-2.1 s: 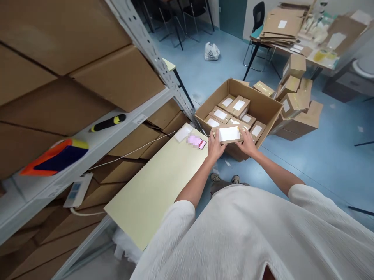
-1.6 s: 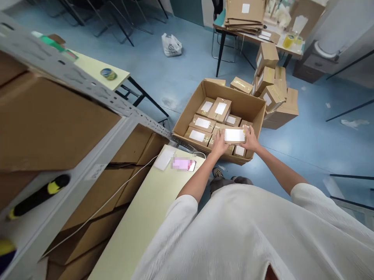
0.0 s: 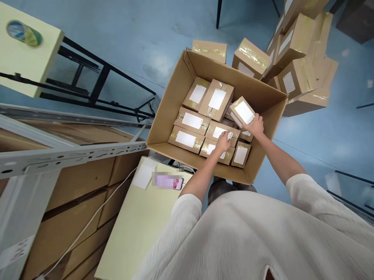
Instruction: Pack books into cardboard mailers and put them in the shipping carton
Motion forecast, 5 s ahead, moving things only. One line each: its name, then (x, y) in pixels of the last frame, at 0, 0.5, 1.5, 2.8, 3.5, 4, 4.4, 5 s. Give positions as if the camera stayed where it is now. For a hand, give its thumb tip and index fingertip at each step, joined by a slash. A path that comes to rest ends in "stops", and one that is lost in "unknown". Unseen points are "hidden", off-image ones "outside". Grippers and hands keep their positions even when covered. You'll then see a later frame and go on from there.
small cardboard parcel with white label: (244, 113) (232, 120) (237, 126) stops
left hand: (229, 139)/(230, 132) (228, 141)/(228, 134) (220, 153)/(222, 144) (184, 239)/(175, 232) outside outside outside outside
right hand: (241, 125)/(255, 113) (236, 130)/(241, 115) (233, 154)/(233, 145) (187, 215)/(179, 209) outside outside outside outside

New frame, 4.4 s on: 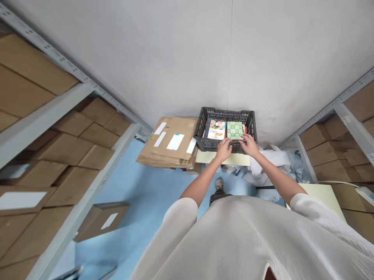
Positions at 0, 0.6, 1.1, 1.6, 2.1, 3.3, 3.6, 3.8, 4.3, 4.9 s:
small book with colorful illustrated cover: (217, 130) (217, 130) (216, 130) (223, 125) (270, 139) (310, 209) (310, 209) (310, 207) (310, 209) (317, 211)
left hand: (230, 146)/(233, 140) (226, 135)/(228, 131) (217, 133)/(217, 129) (220, 130)/(222, 126) (261, 140)/(264, 134) (299, 202)/(306, 205) (299, 205)/(306, 207) (301, 201)/(307, 204) (305, 205)/(312, 206) (306, 202)/(310, 202)
right hand: (241, 142)/(239, 137) (236, 134)/(236, 131) (222, 134)/(222, 132) (228, 128)/(230, 124) (278, 146)/(283, 143) (311, 220)/(311, 219) (310, 220)/(310, 217) (310, 223)/(309, 219) (302, 221)/(302, 218) (305, 216)/(307, 215)

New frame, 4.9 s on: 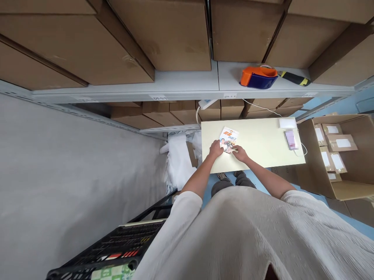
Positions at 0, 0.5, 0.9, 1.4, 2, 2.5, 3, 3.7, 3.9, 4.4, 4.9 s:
small book with colorful illustrated cover: (228, 140) (228, 143) (227, 145) (236, 141) (223, 145) (225, 147) (228, 141) (221, 144) (219, 141) (211, 133) (210, 134)
left hand: (222, 148)/(221, 142) (227, 158)/(226, 151) (226, 159)/(225, 152) (234, 151)/(234, 147) (221, 156)/(219, 149) (225, 160)/(223, 151) unknown
right hand: (233, 152)/(232, 148) (234, 154)/(234, 149) (234, 152)/(235, 148) (239, 147)/(241, 146) (231, 156)/(230, 152) (232, 155)/(232, 152) (230, 150)/(228, 148) (231, 166)/(225, 158) (230, 166)/(223, 155) (221, 158)/(215, 146) (230, 138)/(228, 129)

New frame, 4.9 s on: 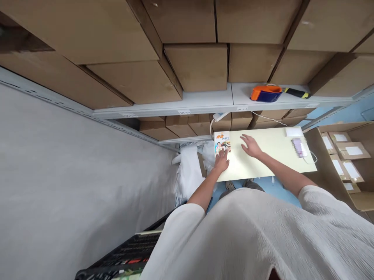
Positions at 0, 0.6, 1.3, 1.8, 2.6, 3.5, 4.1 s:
orange and blue tape dispenser: (266, 93) (265, 93) (289, 134) (292, 152) (296, 150) (292, 157) (292, 157)
left hand: (228, 160)/(227, 149) (238, 156)/(236, 146) (263, 160)/(261, 152) (270, 167)/(268, 160) (267, 167)/(264, 161) (212, 189)/(207, 182) (201, 188)/(198, 187)
right hand: (242, 144)/(239, 136) (268, 99)/(269, 89) (289, 141)/(289, 138) (292, 159)/(291, 156) (288, 155)/(288, 153) (215, 176)/(213, 173) (203, 174)/(202, 174)

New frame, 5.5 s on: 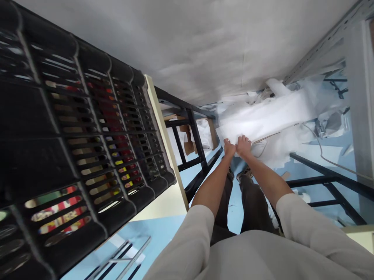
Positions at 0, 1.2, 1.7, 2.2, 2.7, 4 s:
white foam wrapping sheet: (248, 124) (252, 127) (250, 130) (320, 175) (305, 232) (288, 217)
left hand: (234, 146)/(229, 138) (238, 138)/(239, 138) (252, 147)/(257, 147) unknown
right hand: (237, 144)/(238, 138) (245, 142)/(242, 144) (267, 144)/(263, 144) outside outside outside

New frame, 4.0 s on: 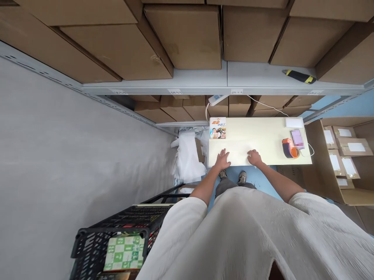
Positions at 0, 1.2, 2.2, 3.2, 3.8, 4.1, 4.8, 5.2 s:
small book with colorful illustrated cover: (218, 128) (216, 127) (238, 152) (238, 152) (237, 150) (237, 151) (256, 149) (246, 147)
white foam wrapping sheet: (235, 152) (234, 154) (234, 154) (236, 152) (236, 151) (235, 152) (251, 150) (242, 148)
left hand: (229, 163)/(229, 153) (217, 152)/(219, 138) (233, 160)/(231, 151) (230, 163)/(233, 153) (232, 160)/(236, 154) (233, 162)/(237, 155) (254, 154)/(254, 151) (245, 151)/(244, 151)
right hand: (249, 157)/(247, 154) (222, 133)/(223, 133) unknown

